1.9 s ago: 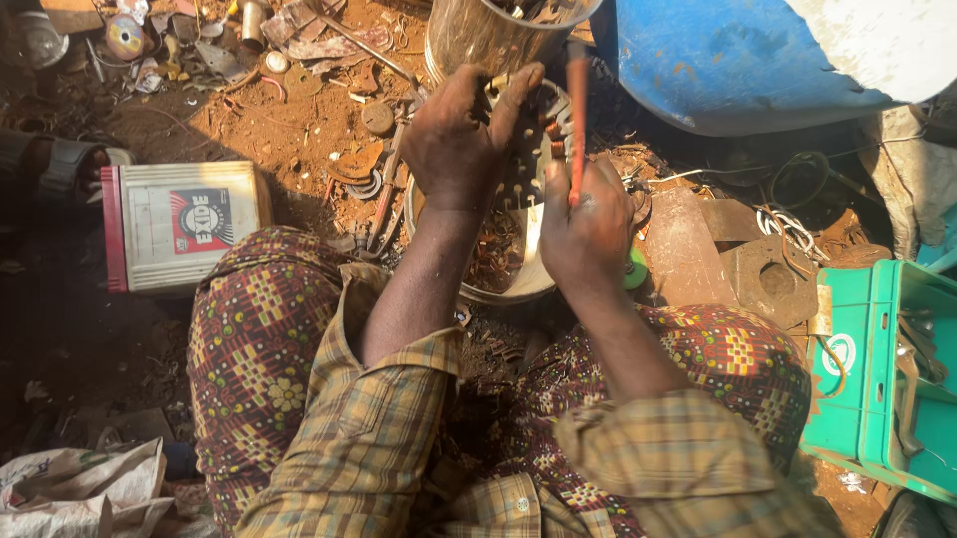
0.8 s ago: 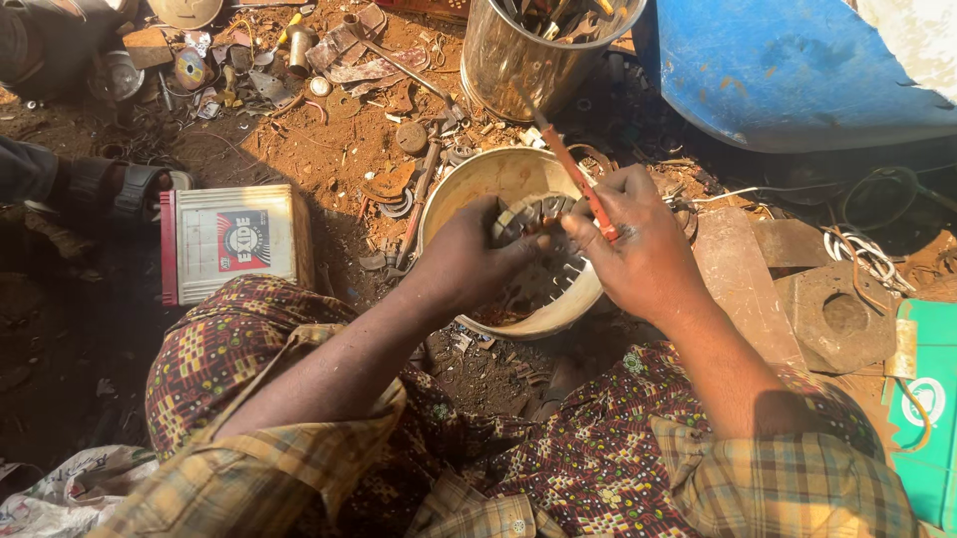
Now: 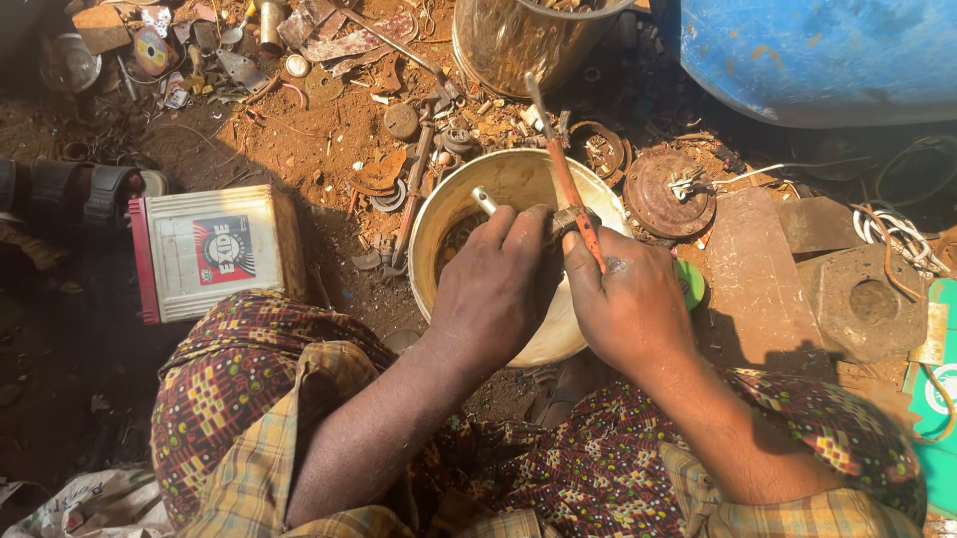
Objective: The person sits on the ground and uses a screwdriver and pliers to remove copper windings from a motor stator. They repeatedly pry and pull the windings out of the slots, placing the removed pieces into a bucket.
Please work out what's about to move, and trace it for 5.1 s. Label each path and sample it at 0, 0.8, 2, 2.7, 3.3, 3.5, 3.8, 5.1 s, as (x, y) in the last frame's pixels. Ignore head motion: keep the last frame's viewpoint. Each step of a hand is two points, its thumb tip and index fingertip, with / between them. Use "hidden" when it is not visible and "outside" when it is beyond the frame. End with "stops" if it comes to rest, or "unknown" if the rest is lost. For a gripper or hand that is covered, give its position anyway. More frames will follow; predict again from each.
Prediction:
round slotted metal motor stator: (556, 247) (551, 254) (565, 249) (548, 240) (539, 232) (541, 249) (562, 283) (568, 291)
red-handled screwdriver: (568, 182) (569, 194) (598, 172) (597, 175) (593, 182) (608, 170) (756, 154) (707, 184)
small bundle of copper winding: hidden (557, 233) hidden (577, 227) (572, 229) (574, 239) (594, 275) (601, 268)
left hand: (555, 258)/(540, 215) (559, 254)/(540, 202) (569, 243)/(541, 211) (546, 249)/(535, 194) (555, 241)/(531, 193) (550, 256)/(533, 217) (552, 284)/(550, 226) (565, 275)/(566, 251)
right hand: (565, 240)/(581, 265) (578, 244)/(588, 243) (593, 230)/(606, 241) (588, 235)/(596, 247) (590, 251)/(581, 251) (603, 256)/(596, 237) (681, 228)/(671, 217) (658, 230)/(664, 220)

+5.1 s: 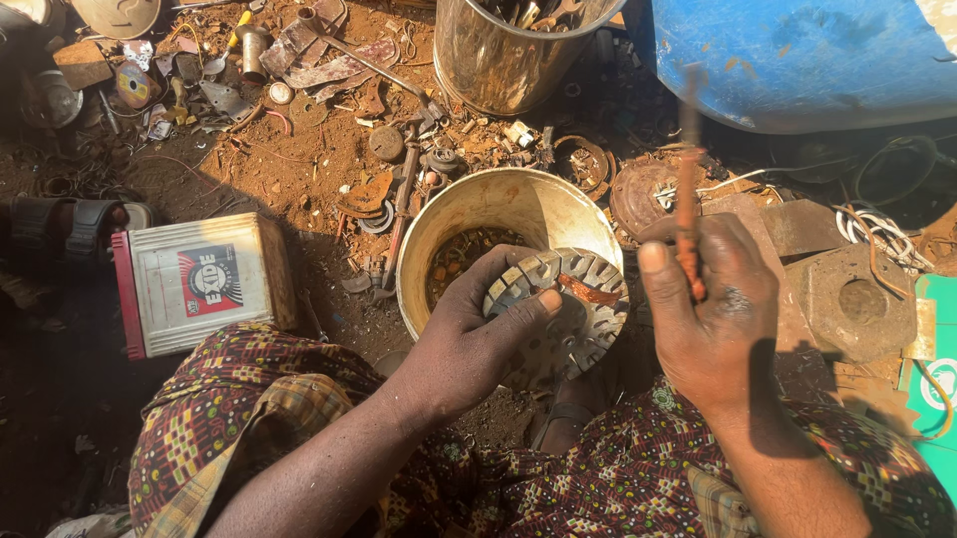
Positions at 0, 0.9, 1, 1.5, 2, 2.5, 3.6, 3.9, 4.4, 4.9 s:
round slotted metal motor stator: (556, 315) (521, 277) (515, 279) (543, 298) (534, 219) (502, 195) (536, 230) stops
red-handled screwdriver: (688, 202) (611, 190) (654, 182) (607, 218) (633, 239) (637, 279) (644, 355) (628, 350) (629, 339) (623, 337)
left hand: (551, 300)/(553, 274) (517, 246)/(494, 219) (509, 241)/(488, 220) (523, 207)/(521, 201) (474, 229)/(495, 214) (455, 170)/(445, 159) (476, 175)/(501, 191) (475, 175)/(490, 170) (470, 181)/(479, 166) (492, 175)/(487, 174)
right hand: (641, 251)/(648, 239) (604, 233)/(613, 229) (624, 229)/(621, 214) (588, 251)/(577, 264) (592, 250)/(577, 251) (641, 299)/(626, 233) (687, 406)/(665, 374) (657, 388)/(634, 357) (660, 390)/(642, 354) (654, 396)/(640, 356)

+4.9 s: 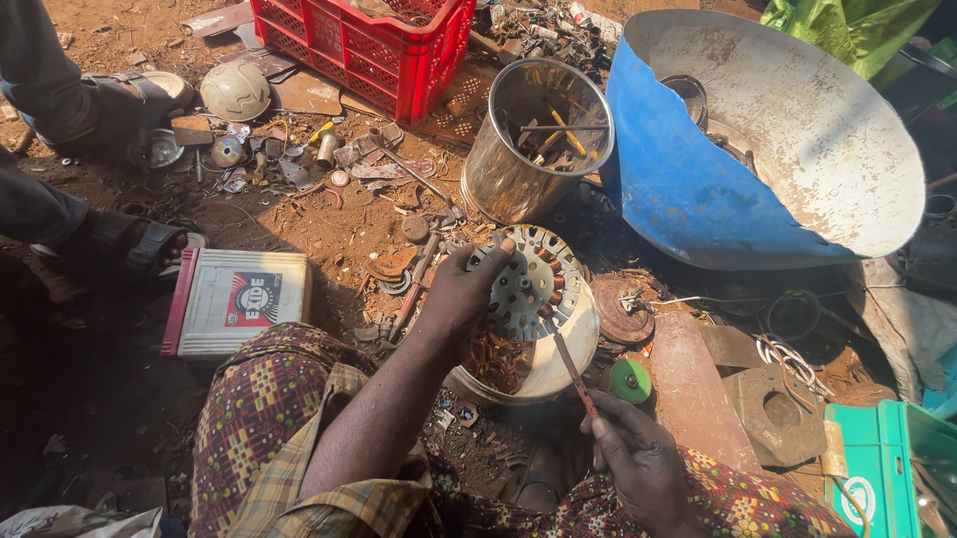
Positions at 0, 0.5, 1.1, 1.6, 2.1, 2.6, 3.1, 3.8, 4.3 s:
round slotted metal motor stator: (526, 282) (509, 299) (512, 307) (516, 296) (510, 283) (517, 271) (514, 268) (533, 278) (532, 282)
red-handled screwdriver: (579, 383) (557, 390) (546, 402) (512, 394) (564, 380) (537, 371) (600, 277) (602, 267) (662, 292)
left hand: (507, 241)/(498, 247) (521, 249)/(481, 241) (524, 258)/(481, 271) (532, 255)/(490, 261) (502, 223)/(481, 240) (531, 233)/(480, 251) (494, 221)/(471, 251) (538, 241)/(502, 252) (497, 230)/(510, 263)
right hand: (599, 428)/(591, 400) (583, 434)/(576, 407) (563, 434)/(540, 442) (509, 412)/(488, 414) (587, 421)/(560, 415) (540, 396)/(516, 404) (550, 319)/(559, 325) (564, 301)/(565, 309) (600, 313)/(597, 302)

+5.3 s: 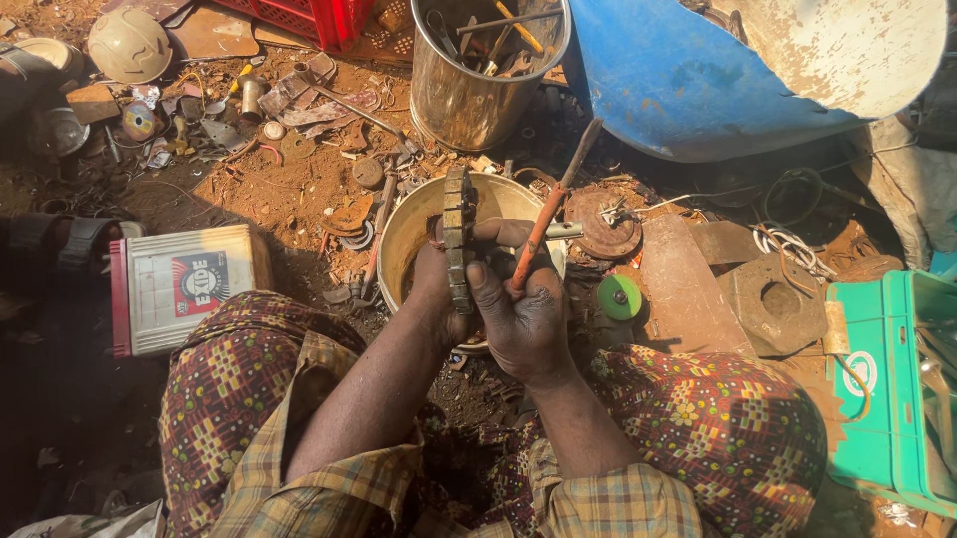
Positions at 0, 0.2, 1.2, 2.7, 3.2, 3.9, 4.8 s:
round slotted metal motor stator: (459, 242) (456, 241) (469, 220) (450, 198) (490, 210) (439, 181) (449, 187)
red-handled screwdriver: (547, 214) (544, 221) (542, 255) (592, 178) (564, 230) (531, 281) (534, 298)
left hand: (457, 218)/(499, 234) (461, 220)/(497, 230) (405, 194)/(466, 206) (436, 160)/(395, 182) (439, 180)/(445, 175) (404, 159)/(416, 155) (411, 163)/(418, 156)
right hand: (475, 272)/(478, 235) (474, 272)/(475, 233) (473, 281)/(491, 242) (545, 221)/(550, 212) (532, 247)/(523, 256) (554, 332)/(545, 299) (558, 349)/(555, 316)

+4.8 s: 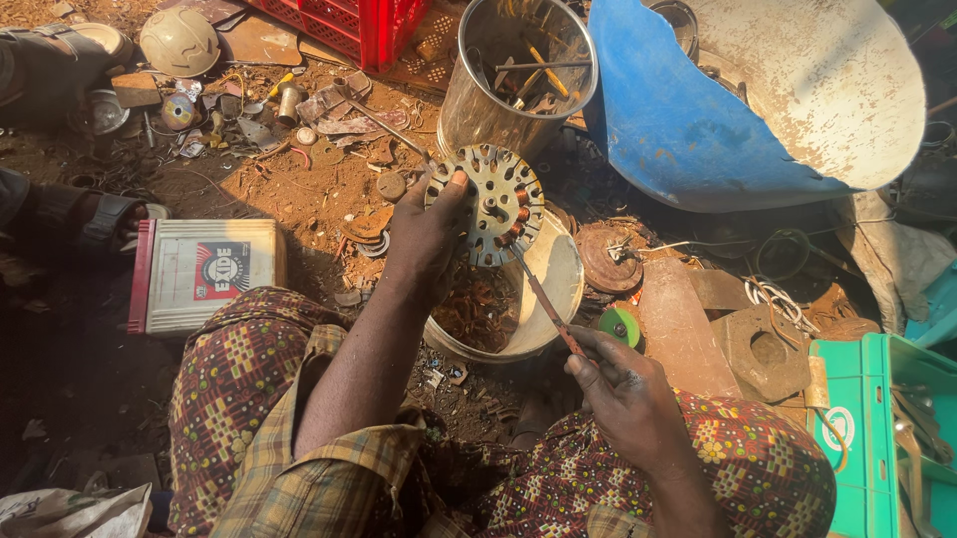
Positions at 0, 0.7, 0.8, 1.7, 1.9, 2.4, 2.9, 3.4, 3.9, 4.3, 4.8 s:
round slotted metal motor stator: (487, 205) (498, 222) (503, 218) (490, 217) (482, 208) (479, 202) (484, 207) (462, 197) (503, 216) (499, 219) (495, 230)
red-handled screwdriver: (553, 317) (545, 332) (549, 326) (537, 333) (511, 325) (498, 311) (523, 304) (527, 298) (524, 217) (517, 223) (530, 222)
left hand: (458, 179)/(461, 174) (489, 202)/(484, 190) (490, 197)/(483, 181) (494, 174)/(444, 199) (478, 161)/(433, 182) (475, 157)/(426, 185) (469, 150)/(442, 186) (429, 150)/(417, 179) (485, 176)/(464, 184) (481, 174)/(462, 182) (492, 180)/(463, 199)
right hand: (573, 366)/(571, 336) (558, 364)/(555, 335) (564, 365)/(563, 336) (559, 376)/(523, 344) (524, 370)/(497, 339) (498, 362)/(476, 335) (548, 348)/(515, 327) (526, 342)/(515, 330) (520, 260)/(526, 214) (523, 272)/(534, 257) (526, 269)/(535, 249)

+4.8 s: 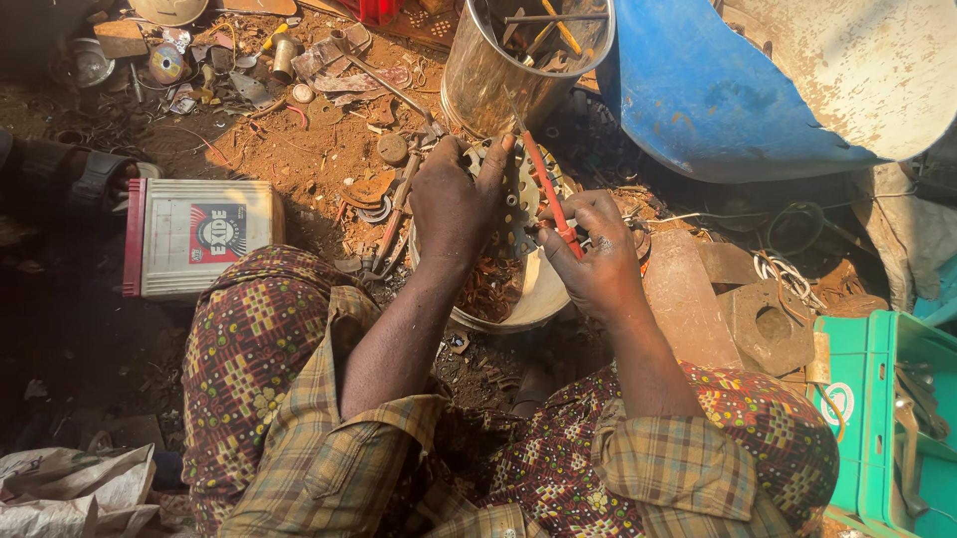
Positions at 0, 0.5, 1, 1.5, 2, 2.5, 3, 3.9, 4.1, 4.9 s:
round slotted metal motor stator: (508, 194) (492, 186) (483, 194) (484, 199) (482, 212) (485, 173) (485, 167) (529, 204) (533, 203) (508, 206)
red-handled screwdriver: (546, 187) (606, 147) (586, 269) (595, 273) (564, 290) (539, 273) (522, 285) (583, 179) (604, 185) (709, 201)
left hand: (508, 141)/(475, 162) (482, 131)/(453, 142) (477, 130)/(441, 157) (486, 137)/(450, 162) (502, 156)/(457, 170) (482, 122)/(438, 141) (491, 124)/(443, 147) (545, 167)/(492, 168) (550, 170)/(497, 164) (478, 157)/(515, 179)
right hand: (540, 236)/(550, 215) (593, 207)/(587, 191) (624, 309)/(620, 292) (621, 310)/(626, 284) (602, 326)/(583, 305) (555, 314)/(542, 289) (525, 321)/(513, 302) (544, 242)/(560, 252) (545, 239)/(559, 254) (603, 235)/(616, 212)

